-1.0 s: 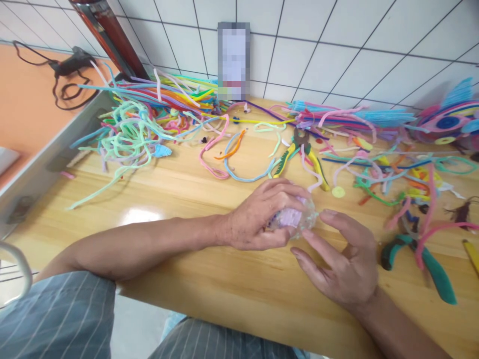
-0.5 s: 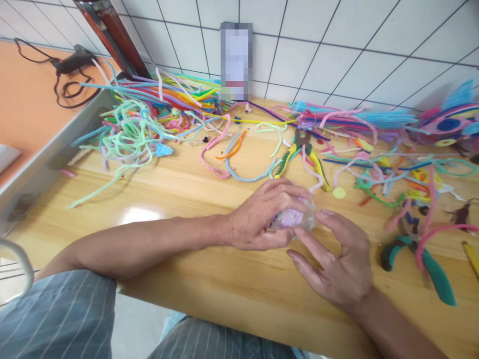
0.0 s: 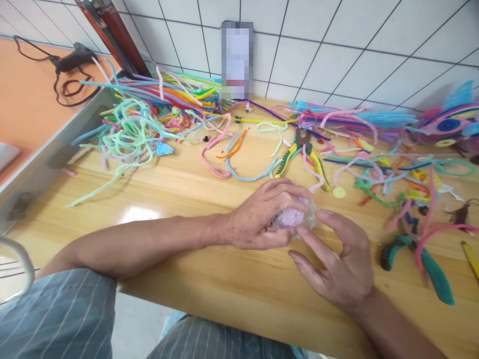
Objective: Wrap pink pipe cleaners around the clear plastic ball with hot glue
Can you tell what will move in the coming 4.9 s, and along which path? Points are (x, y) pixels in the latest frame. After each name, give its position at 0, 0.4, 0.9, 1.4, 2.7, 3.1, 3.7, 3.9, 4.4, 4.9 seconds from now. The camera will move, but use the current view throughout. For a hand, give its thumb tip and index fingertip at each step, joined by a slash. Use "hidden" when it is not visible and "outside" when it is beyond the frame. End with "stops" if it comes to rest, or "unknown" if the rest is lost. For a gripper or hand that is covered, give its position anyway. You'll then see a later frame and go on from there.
right hand: (293, 244)/(296, 230) (294, 244)/(297, 229) (293, 245)/(295, 230) (295, 246)/(296, 229) (294, 250)/(295, 228) (293, 250)/(296, 227) (290, 238)/(306, 214) (291, 233)/(299, 213) (288, 231)/(297, 212) (288, 230)/(296, 212)

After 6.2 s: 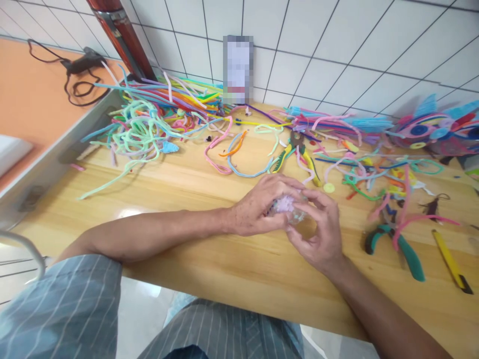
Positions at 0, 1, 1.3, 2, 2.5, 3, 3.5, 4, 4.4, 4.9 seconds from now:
pale pink pipe cleaner: (309, 174) (304, 181) (304, 181) (313, 180) (323, 182) (339, 190) (342, 191) (338, 191) (364, 193) (356, 193)
left hand: (295, 221)/(304, 202) (292, 223)/(303, 190) (292, 216)/(303, 192) (292, 225)/(309, 194) (295, 233)/(308, 200) (297, 232)/(310, 203) (294, 232)/(311, 203) (300, 232)/(306, 203) (295, 232)/(309, 201) (295, 234)/(308, 201)
right hand: (287, 220)/(292, 203) (288, 225)/(298, 201) (287, 223)/(297, 199) (309, 216)/(305, 192) (304, 219)/(305, 210) (302, 218)/(306, 216) (303, 216)/(305, 209) (306, 213)/(305, 208) (305, 212)/(307, 211) (310, 212)/(310, 212)

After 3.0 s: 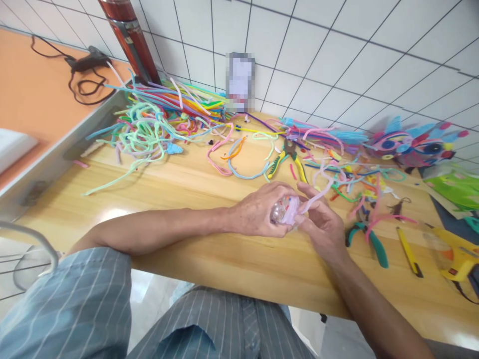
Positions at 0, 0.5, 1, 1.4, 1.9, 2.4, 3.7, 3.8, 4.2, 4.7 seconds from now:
pale pink pipe cleaner: (323, 191) (326, 192) (323, 193) (341, 194) (335, 194) (360, 197) (336, 186) (343, 188) (353, 193) (373, 205)
right hand: (294, 215)/(297, 213) (294, 213)/(296, 207) (297, 210)/(296, 206) (296, 209)/(298, 208) (300, 209)/(300, 210) (295, 211)/(294, 214) (300, 212)/(301, 215) (301, 212)/(301, 214) (302, 214)/(302, 215) (303, 216)/(305, 222)

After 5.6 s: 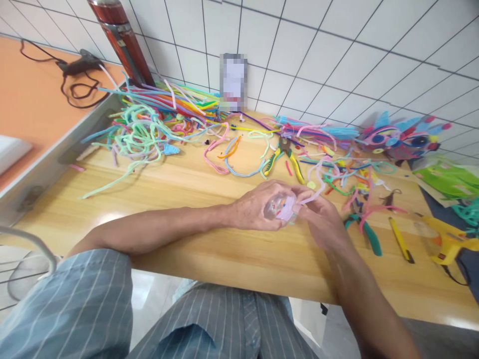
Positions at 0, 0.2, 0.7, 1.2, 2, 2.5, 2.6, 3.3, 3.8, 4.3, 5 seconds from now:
pale pink pipe cleaner: (319, 189) (322, 190) (323, 189) (318, 185) (331, 187) (324, 186) (320, 186) (319, 184) (310, 185) (311, 184) (323, 188)
left hand: (283, 222)/(295, 201) (282, 221)/(296, 195) (281, 219)/(293, 194) (288, 218)/(291, 198) (285, 219)/(291, 198) (286, 224)/(293, 202) (286, 224)/(294, 202) (285, 229)/(295, 202) (283, 231)/(299, 197) (294, 220)/(289, 195) (288, 223)/(289, 196)
right hand: (290, 208)/(297, 205) (290, 205)/(297, 204) (290, 202)/(296, 201) (288, 205)/(293, 202) (299, 205)/(299, 206) (294, 205)/(301, 208) stops

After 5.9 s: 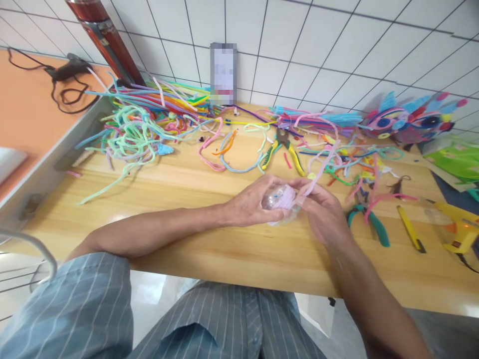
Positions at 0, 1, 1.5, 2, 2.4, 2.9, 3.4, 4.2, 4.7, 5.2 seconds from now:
pale pink pipe cleaner: (316, 177) (310, 173) (316, 176) (323, 179) (335, 186) (325, 182) (318, 182) (316, 182) (313, 184) (312, 182)

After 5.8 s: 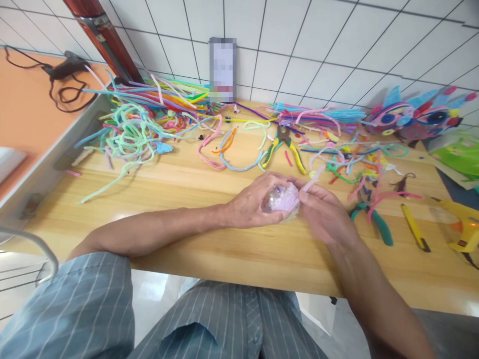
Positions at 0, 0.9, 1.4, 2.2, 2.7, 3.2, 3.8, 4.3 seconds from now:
pale pink pipe cleaner: (311, 182) (313, 184) (309, 185) (307, 185) (303, 185) (302, 186) (302, 187) (299, 189)
left hand: (285, 217)/(291, 190) (285, 218)/(297, 189) (289, 215)/(295, 186) (285, 219)/(297, 189) (286, 221)/(296, 181) (288, 216)/(296, 186) (286, 221)/(297, 187) (290, 216)/(295, 181)

